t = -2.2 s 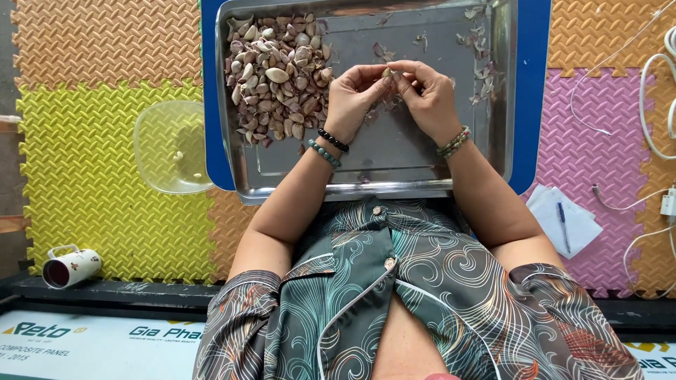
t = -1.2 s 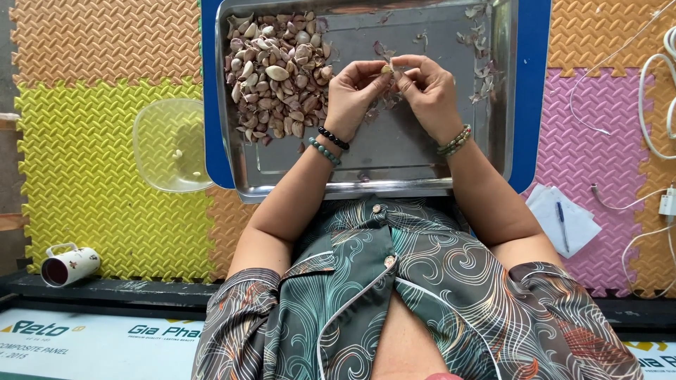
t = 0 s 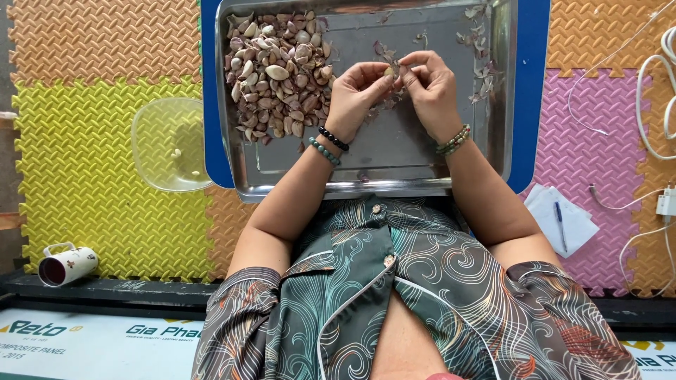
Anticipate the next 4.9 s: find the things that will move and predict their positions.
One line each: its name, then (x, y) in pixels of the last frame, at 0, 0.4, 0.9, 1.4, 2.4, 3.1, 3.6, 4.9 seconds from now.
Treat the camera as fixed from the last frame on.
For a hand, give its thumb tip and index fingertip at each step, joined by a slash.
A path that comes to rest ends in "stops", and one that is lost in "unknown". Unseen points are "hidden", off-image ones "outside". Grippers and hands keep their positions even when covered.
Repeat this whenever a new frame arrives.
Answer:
left hand: (392, 79)/(391, 71) (389, 78)/(390, 66) (378, 69)/(379, 63) (381, 70)/(382, 67) (383, 73)/(385, 67) (382, 72)/(384, 66) (385, 75)/(386, 64) (389, 77)/(386, 68)

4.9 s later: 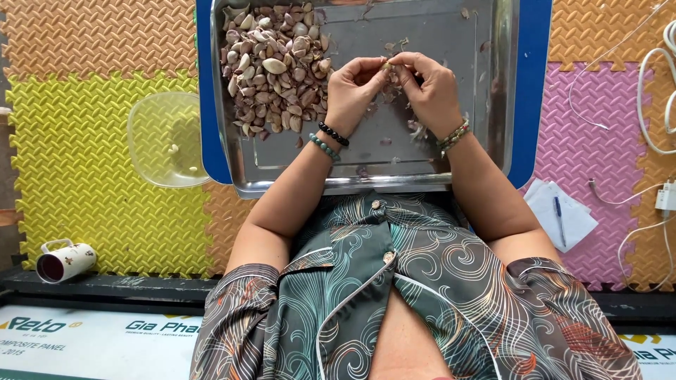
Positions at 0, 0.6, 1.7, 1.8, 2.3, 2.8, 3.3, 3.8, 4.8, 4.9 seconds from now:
small dark-handled knife: (417, 77) hidden (414, 76) (414, 76) (405, 63) (406, 66) (418, 76) (418, 77) hidden hidden

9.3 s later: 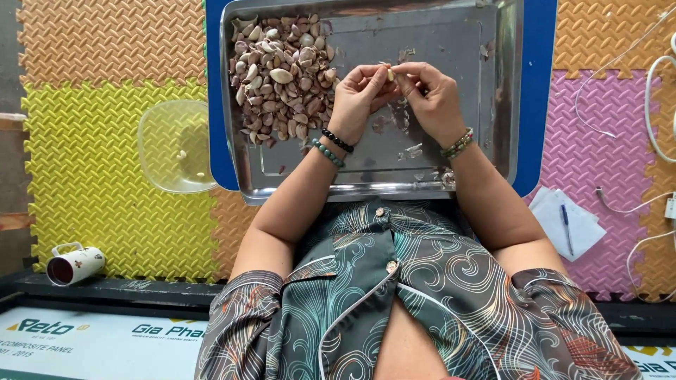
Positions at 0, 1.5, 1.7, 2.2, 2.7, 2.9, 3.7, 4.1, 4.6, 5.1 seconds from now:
garlic clove: (390, 75) hidden hidden (205, 139) stops
garlic clove: hidden hidden hidden hidden (389, 47) (388, 58) (391, 67) stops
small dark-handled knife: (417, 83) (415, 74) (417, 73) (424, 73) (424, 62) (419, 72) (421, 89) stops
left hand: (383, 73)/(387, 72) (322, 105)/(322, 109) (310, 113)/(313, 118) (325, 102)/(331, 106) (384, 53)/(390, 44) (383, 61)/(390, 58) (387, 68)/(394, 72) stops
right hand: (399, 76)/(394, 72) (404, 72)/(401, 67) (404, 71)/(401, 67) (410, 65)/(405, 63) (415, 60)/(411, 47) (404, 70)/(399, 58) (400, 75)/(394, 66) (408, 72)/(398, 64) (400, 77)/(398, 63) (400, 77)/(395, 69)

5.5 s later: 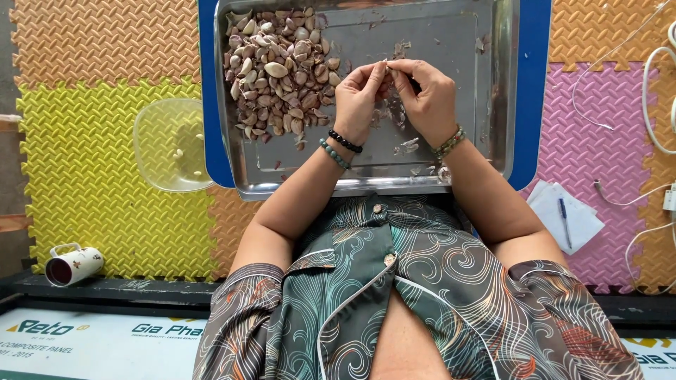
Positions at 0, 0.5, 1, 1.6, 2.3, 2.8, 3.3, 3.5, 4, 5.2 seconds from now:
small dark-handled knife: (414, 83) (418, 79) (416, 67) (416, 70) (410, 65) (416, 71) (415, 70) (416, 73) (420, 78) (421, 78)
right hand: (396, 72)/(389, 65) (399, 66)/(395, 64) (401, 64)/(409, 64) (401, 65)/(397, 61) (404, 65)/(396, 52) (400, 68)/(392, 59) stops

